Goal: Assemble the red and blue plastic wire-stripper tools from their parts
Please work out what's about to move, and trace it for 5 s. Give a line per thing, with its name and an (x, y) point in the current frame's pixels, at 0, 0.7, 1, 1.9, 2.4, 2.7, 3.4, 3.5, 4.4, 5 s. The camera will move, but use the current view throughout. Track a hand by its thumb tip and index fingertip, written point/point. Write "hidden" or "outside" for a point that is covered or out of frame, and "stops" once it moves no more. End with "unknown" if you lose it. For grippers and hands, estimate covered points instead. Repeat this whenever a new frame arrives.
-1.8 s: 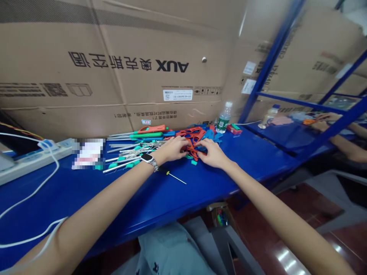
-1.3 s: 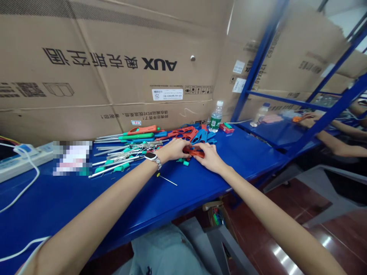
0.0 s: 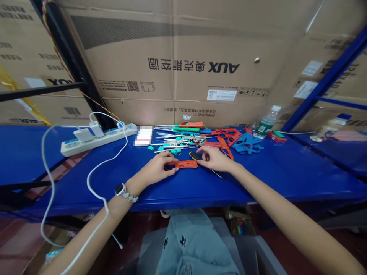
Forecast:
metal tube with wires: hidden hidden hidden hidden (181, 122) (182, 123) (185, 117) (186, 115) (174, 116) (170, 127)
left hand: (179, 168)/(181, 163) (182, 146)/(182, 144) (183, 147)/(184, 146) (173, 131)/(176, 131) (180, 124)/(182, 123) (180, 124)/(182, 124) (185, 119)/(186, 119) (185, 117)/(187, 117) (174, 118)/(175, 117) (172, 129)/(171, 130)
right hand: (198, 162)/(196, 155) (204, 147)/(203, 147) (202, 147)/(201, 145) (198, 137)/(196, 136) (196, 137)/(195, 135) (195, 142)/(194, 141) (200, 125)/(198, 125) (202, 125)/(198, 125) (191, 132)/(191, 131) (189, 138)/(189, 139)

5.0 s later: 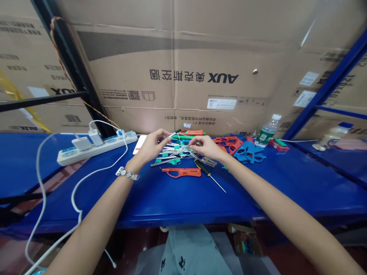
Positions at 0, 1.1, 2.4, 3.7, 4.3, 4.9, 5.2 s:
metal tube with wires: (170, 136) (178, 148) stops
left hand: (172, 138)/(171, 138) (181, 151)/(183, 148) (179, 153)/(184, 149) (180, 152)/(184, 149) (174, 149)/(177, 147) (174, 153)/(176, 149) (175, 152)/(175, 152)
right hand: (190, 147)/(189, 148) (182, 143)/(187, 151) (180, 154)/(182, 155) (194, 152)/(186, 147) (195, 149)/(188, 147) (194, 152)/(190, 151) (189, 153)/(189, 150)

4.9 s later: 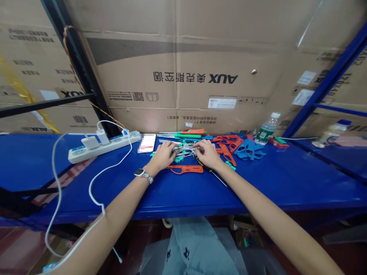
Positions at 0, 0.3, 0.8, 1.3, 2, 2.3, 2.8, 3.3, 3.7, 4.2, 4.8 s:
metal tube with wires: (181, 149) (181, 149) (180, 141) (185, 147) (184, 152) (183, 152) (181, 153) stops
left hand: (177, 151)/(179, 147) (178, 150)/(178, 150) (180, 143)/(183, 139) (184, 149)/(191, 144) (187, 154)/(187, 153) (184, 152)/(184, 154) (182, 153)/(182, 155) (182, 153)/(182, 155) (181, 151)/(181, 153) (182, 154)/(182, 155) (182, 155)/(182, 155)
right hand: (196, 150)/(192, 149) (192, 151)/(191, 148) (195, 140)/(193, 141) (187, 150)/(189, 152) (188, 150)/(191, 153) (188, 153)/(189, 151) (196, 157)/(188, 144) (186, 161)/(187, 161) (189, 155)/(185, 156) (194, 150)/(190, 151) (193, 150)/(189, 150)

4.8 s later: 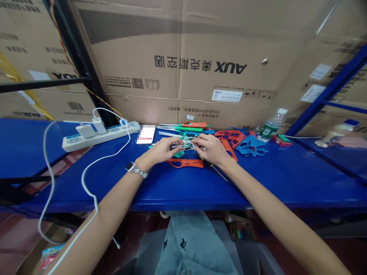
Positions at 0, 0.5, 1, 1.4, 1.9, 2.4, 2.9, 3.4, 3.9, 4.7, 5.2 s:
right hand: (194, 144)/(190, 144) (189, 148)/(185, 149) (186, 145)/(186, 150) (184, 143)/(188, 149) (184, 144)/(187, 150) (182, 145)/(185, 150) (194, 155)/(192, 150) (192, 152)/(194, 151) (188, 159)/(188, 149) (189, 150)/(192, 149) (187, 156)/(184, 146)

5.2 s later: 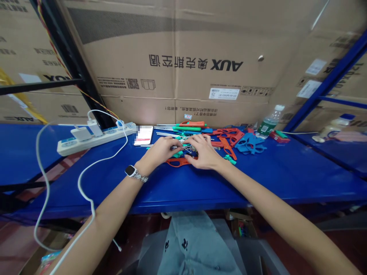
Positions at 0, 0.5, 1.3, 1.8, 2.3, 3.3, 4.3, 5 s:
metal tube with wires: (178, 147) (178, 147) (179, 147) (173, 149) (173, 148) (152, 157) (149, 157) (148, 158)
left hand: (182, 149)/(181, 149) (183, 149)/(185, 148) (185, 148)/(185, 149) (177, 148)/(176, 153) (175, 146)/(174, 151) (173, 160)/(174, 163) (181, 170)/(184, 168) (184, 158)/(183, 161)
right hand: (186, 155)/(182, 146) (185, 148)/(183, 150) (184, 144)/(185, 150) (196, 156)/(190, 148) (185, 150)/(181, 147) (193, 162)/(184, 160) stops

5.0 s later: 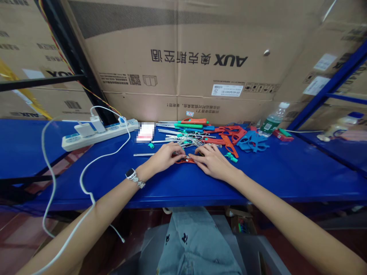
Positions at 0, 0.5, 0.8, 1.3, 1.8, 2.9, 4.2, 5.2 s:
metal tube with wires: (150, 155) (149, 154) (149, 155) (147, 157) (147, 158) (147, 159) (163, 142) (174, 156)
left hand: (185, 155)/(185, 158) (186, 155)/(185, 158) (186, 156)/(185, 158) (184, 156)/(184, 158) (182, 161)/(186, 161) (181, 161)/(183, 162) (179, 154)/(182, 157) (176, 157)/(181, 158)
right hand: (195, 161)/(188, 157) (195, 161)/(188, 157) (195, 161)/(188, 157) (194, 163)/(185, 161) (193, 166)/(185, 162) (191, 170)/(187, 158) (186, 176)/(187, 159) (195, 156)/(194, 157)

